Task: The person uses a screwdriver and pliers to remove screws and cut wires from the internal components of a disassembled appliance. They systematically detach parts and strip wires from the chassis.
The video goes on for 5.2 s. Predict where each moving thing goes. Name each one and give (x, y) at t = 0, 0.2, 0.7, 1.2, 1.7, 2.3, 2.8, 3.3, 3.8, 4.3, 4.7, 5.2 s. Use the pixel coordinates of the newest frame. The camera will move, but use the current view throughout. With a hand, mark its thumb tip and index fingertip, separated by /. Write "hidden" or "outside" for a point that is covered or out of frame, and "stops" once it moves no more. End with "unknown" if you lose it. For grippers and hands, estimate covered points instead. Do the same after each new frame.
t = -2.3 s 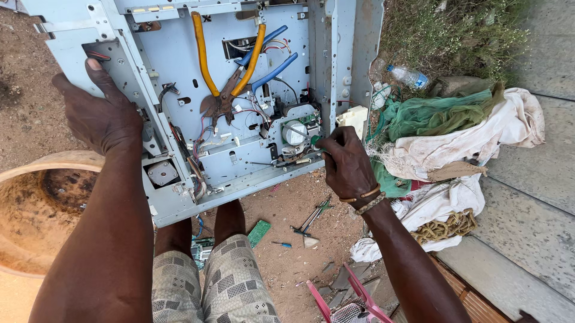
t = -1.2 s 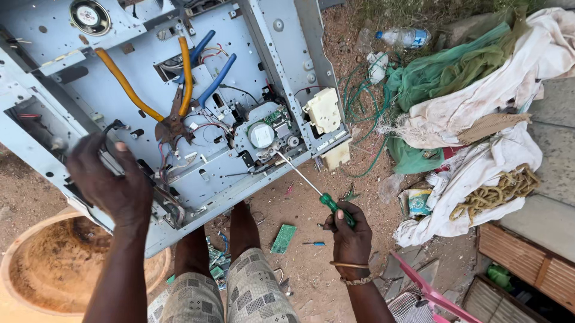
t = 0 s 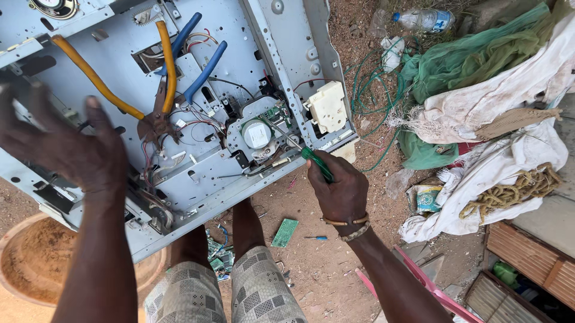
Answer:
green-handled screwdriver: (300, 149) (285, 136) (288, 122) (293, 132) (287, 128) (282, 129) (285, 136) (279, 132) (286, 131) (262, 136) (266, 129) (267, 133)
left hand: (100, 102)/(66, 92) outside (17, 104)/outside (15, 104)/outside (20, 107)/outside (21, 106)/outside (24, 107)/outside (22, 106)/outside (20, 108)/outside (7, 103)/outside (11, 101)/outside (3, 102)/outside
right hand: (309, 163)/(315, 152) (293, 147)/(299, 137) (296, 129)/(304, 122) (305, 140)/(312, 133) (296, 139)/(303, 127) (296, 142)/(300, 129) (294, 151)/(300, 139) (292, 150)/(292, 132) (298, 143)/(302, 132) (275, 162)/(271, 138) (273, 138)/(278, 128) (275, 144)/(278, 131)

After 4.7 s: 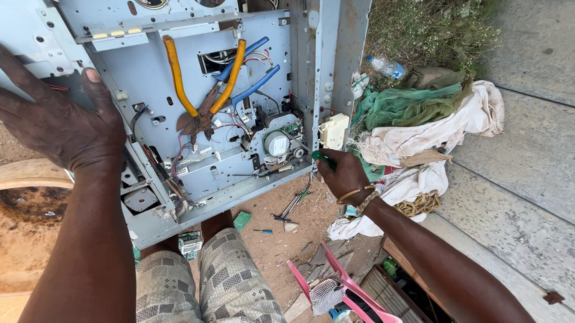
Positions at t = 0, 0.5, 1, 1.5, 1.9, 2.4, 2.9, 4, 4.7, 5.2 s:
green-handled screwdriver: (311, 151) (308, 154) (308, 149) (318, 151) (325, 153) (322, 159) (318, 156) stops
light blue metal appliance chassis: (198, 94) (196, 94) (194, 95) (201, 99) (201, 95) (197, 99) (198, 98) (203, 107) (199, 98) (197, 100)
left hand: (93, 96)/(10, 70) (92, 97)/(6, 68) (95, 99)/(13, 76) (99, 101)/(17, 76) (84, 102)/(7, 85) (82, 95)/(11, 76) (84, 88)/(21, 76) (91, 104)/(17, 84) (82, 96)/(5, 78) (79, 103)/(2, 85)
right hand: (318, 159)/(320, 151) (315, 163)/(317, 153) (322, 168)/(316, 154) (322, 158)/(331, 151) (333, 168)/(337, 157) (327, 169)/(333, 165) (333, 173)/(325, 163) (321, 167)/(329, 169) (321, 161)/(320, 165) (319, 168)/(319, 163)

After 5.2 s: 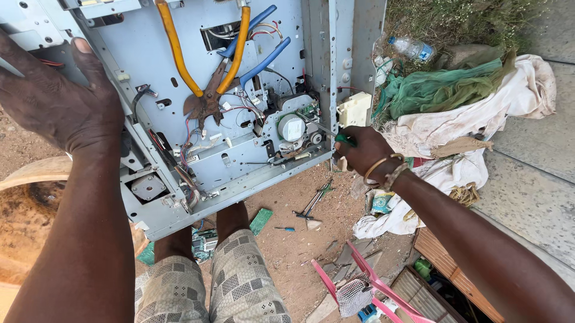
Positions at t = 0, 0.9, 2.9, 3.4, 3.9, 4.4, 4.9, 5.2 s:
green-handled screwdriver: (334, 135) (332, 133) (343, 134) (356, 157) (351, 148) (373, 146) stops
left hand: (80, 79)/outside (80, 64)/(42, 57) unknown
right hand: (335, 148)/(335, 143) (344, 153)/(347, 140) (351, 151)/(351, 135) (373, 175)/(375, 167) (357, 166)/(361, 151) (380, 157)/(384, 144) (382, 162)/(384, 149) (383, 162)/(386, 151)

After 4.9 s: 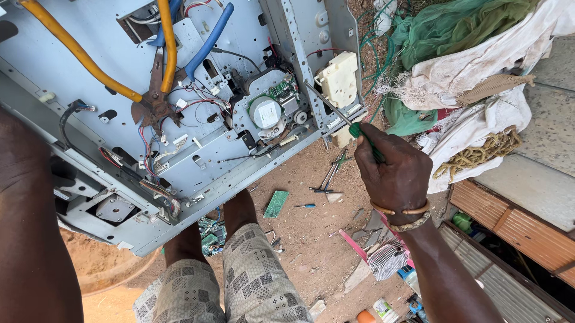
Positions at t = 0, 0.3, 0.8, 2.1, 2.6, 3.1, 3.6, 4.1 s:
green-handled screwdriver: (348, 123) (351, 125) (333, 95) (332, 98) (334, 93) (335, 91) (336, 98) (333, 124)
left hand: (15, 71)/(18, 58) (13, 69)/(18, 58) (10, 68)/(18, 57) (14, 70)/(29, 62) (14, 69)/(30, 62) unknown
right hand: (363, 140)/(365, 124) (365, 140)/(367, 126) (342, 103)/(345, 95) (352, 119)/(339, 100) (360, 112)/(341, 95) (339, 95)/(343, 96) (350, 115)/(349, 105) (344, 148)/(337, 126)

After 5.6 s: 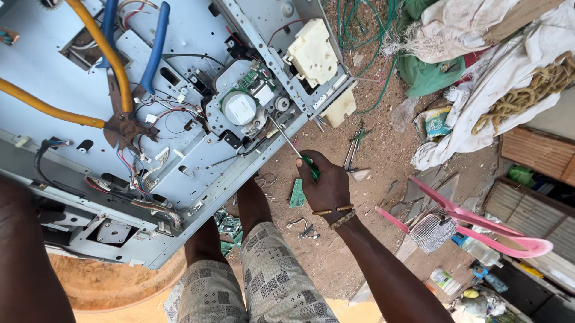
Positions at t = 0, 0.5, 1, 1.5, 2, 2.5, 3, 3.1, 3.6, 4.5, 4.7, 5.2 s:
green-handled screwdriver: (296, 153) (300, 152) (280, 126) (294, 139) (288, 137) (295, 162) (296, 194) (306, 190) (312, 166) (320, 174) (284, 168) (270, 167)
small green circuit board: (249, 81) (249, 81) (249, 81) (249, 81) (249, 81) (249, 81) (193, 73) (175, 91) hidden hidden hidden hidden
light blue metal appliance chassis: hidden hidden (82, 67) (98, 86) (100, 89) (124, 86) (124, 86) (124, 86) (124, 86) (124, 86) (124, 86) (86, 90)
right hand: (299, 161)/(303, 153) (300, 159)/(310, 158) (277, 140)/(285, 140) (297, 154)/(301, 142) (287, 149)/(296, 145) (293, 172)/(303, 176) (295, 204)/(298, 212) (303, 197)/(304, 206) (319, 177)/(320, 165) (323, 191)/(326, 177) (290, 182)/(292, 170) (273, 175)/(277, 167)

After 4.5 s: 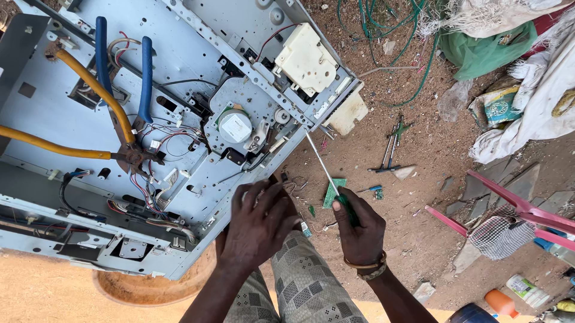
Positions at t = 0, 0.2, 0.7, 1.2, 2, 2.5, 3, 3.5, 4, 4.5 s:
green-handled screwdriver: (333, 186) (292, 180) (276, 179) (274, 171) (276, 175) (315, 181) (270, 25) outside outside outside
light blue metal appliance chassis: (117, 117) (117, 117) (90, 115) (67, 128) (64, 133) (91, 115) (71, 119) (78, 114) (95, 109) (92, 102)
left hand: (286, 212)/(275, 195) (114, 214)/(87, 212) (38, 210)/outside (41, 209)/outside (36, 201)/outside (52, 203)/outside (40, 206)/outside (23, 210)/outside (13, 205)/outside (11, 205)/outside
right hand: (336, 204)/(341, 189) (298, 195)/(301, 182) (279, 188)/(285, 179) (275, 182)/(291, 189) (277, 190)/(291, 194) (314, 201)/(324, 185) (257, 59)/(279, 44) outside outside outside

